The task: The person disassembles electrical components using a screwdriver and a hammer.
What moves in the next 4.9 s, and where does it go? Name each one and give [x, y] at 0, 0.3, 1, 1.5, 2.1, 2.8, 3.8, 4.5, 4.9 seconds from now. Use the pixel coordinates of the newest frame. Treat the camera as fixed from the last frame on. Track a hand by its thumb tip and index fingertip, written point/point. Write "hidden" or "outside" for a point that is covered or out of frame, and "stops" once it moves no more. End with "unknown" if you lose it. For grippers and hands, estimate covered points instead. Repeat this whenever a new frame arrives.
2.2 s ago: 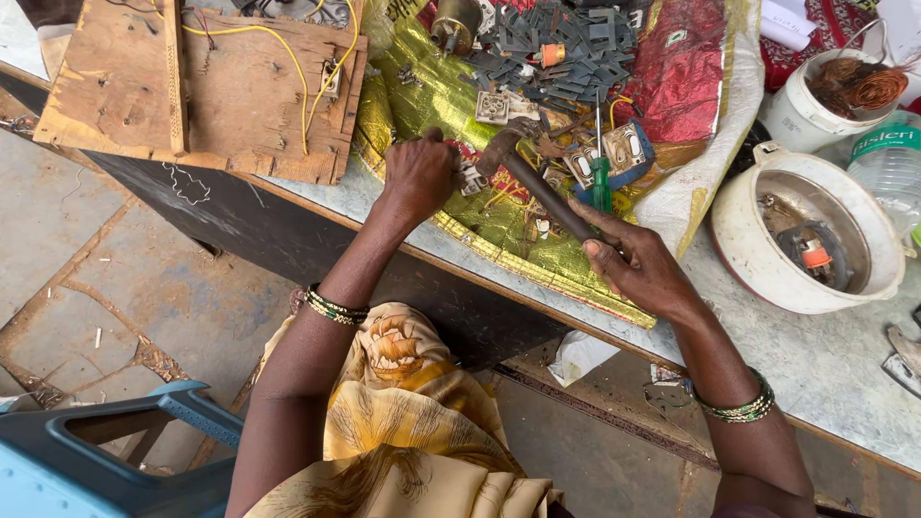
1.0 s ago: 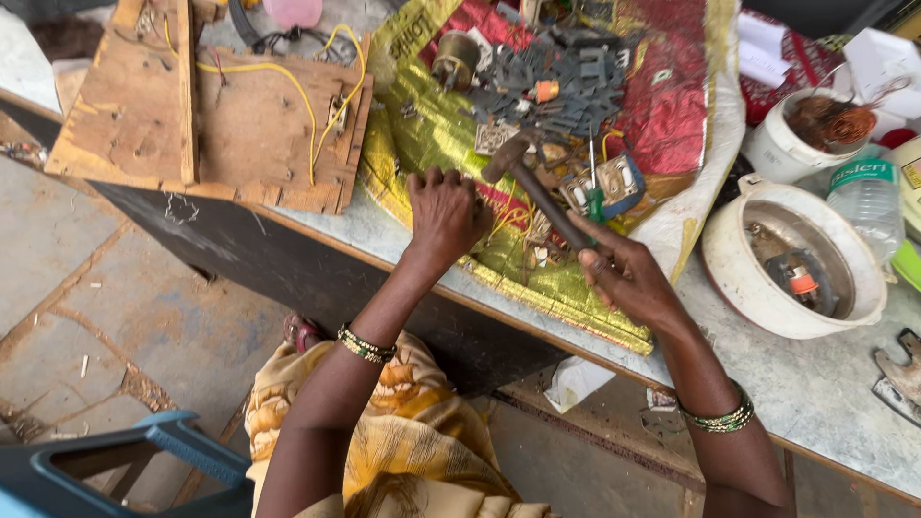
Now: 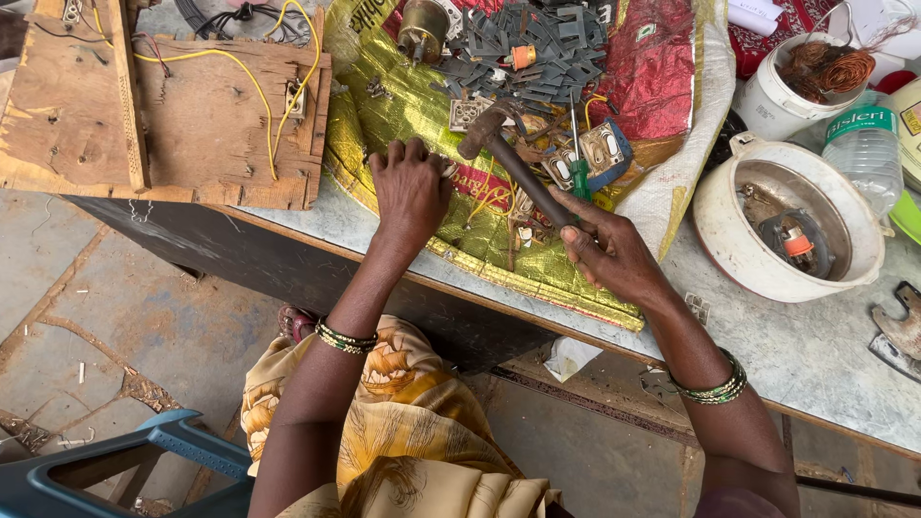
hammer with dark handle: [527, 178] [516, 196] [527, 177] [518, 183] [510, 184] [514, 183] [515, 179] [510, 168] [509, 166]
left hand: [443, 182]/[434, 175] [444, 180]/[438, 174] [447, 179]/[439, 181] [446, 179]/[438, 181] [419, 166]/[424, 145] [432, 172]/[430, 163] [416, 171]/[419, 130] [412, 173]/[396, 111] [406, 171]/[394, 106]
right hand: [562, 233]/[558, 189] [547, 242]/[541, 199] [557, 236]/[555, 190] [548, 235]/[544, 193] [542, 236]/[535, 193] [537, 225]/[533, 182] [544, 232]/[538, 186] [535, 223]/[532, 183] [536, 221]/[535, 177]

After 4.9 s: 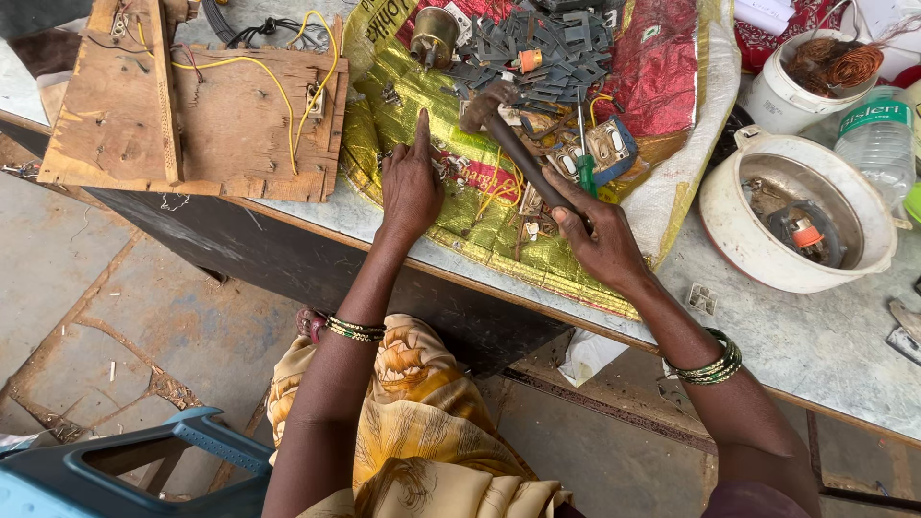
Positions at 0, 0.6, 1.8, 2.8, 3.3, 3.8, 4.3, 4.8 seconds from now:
hammer with dark handle: [524, 161] [522, 165] [524, 178] [520, 189] [517, 191] [521, 182] [529, 183] [529, 173]
small broken switch piece with metal contacts: [450, 164] [451, 162] [448, 160] [447, 159] [446, 167] [445, 167] [441, 159] [433, 156]
left hand: [426, 170]/[415, 108] [454, 173]/[441, 164] [447, 168]/[448, 163] [448, 171]/[446, 167] [446, 173]/[443, 171] [446, 173]/[442, 166] [449, 153]/[447, 147] [451, 150]/[451, 143]
right hand: [550, 213]/[549, 171] [546, 211]/[544, 170] [550, 218]/[544, 178] [552, 220]/[544, 180] [549, 225]/[537, 185] [550, 222]/[542, 183] [556, 216]/[558, 193] [550, 183]/[559, 171]

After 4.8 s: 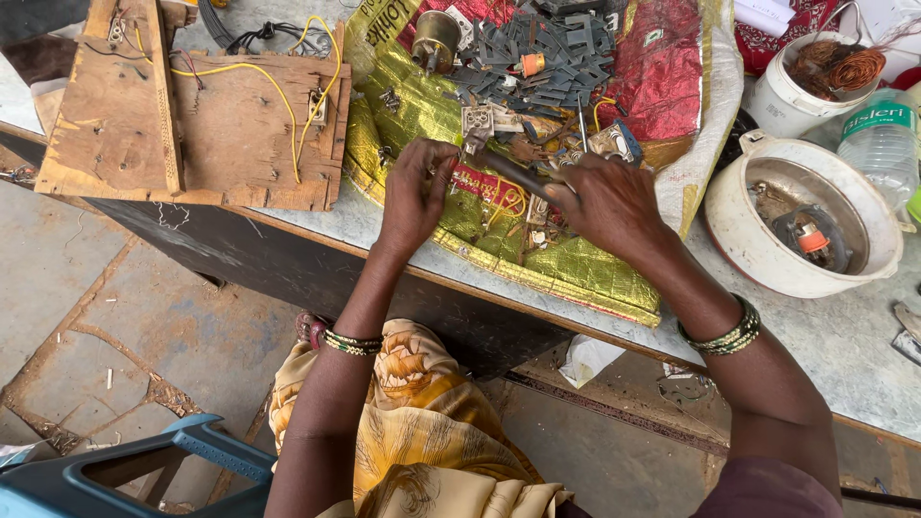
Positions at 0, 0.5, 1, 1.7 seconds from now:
hammer with dark handle: [530, 180] [554, 185] stops
small broken switch piece with metal contacts: [436, 167] [465, 159] [463, 163] [478, 157]
left hand: [452, 160]/[452, 152] [461, 167]/[463, 156] [462, 174]/[460, 171] [466, 165]/[463, 167]
right hand: [553, 192]/[560, 179] [486, 162]/[481, 153] [483, 171]/[470, 159] [485, 180]/[477, 144]

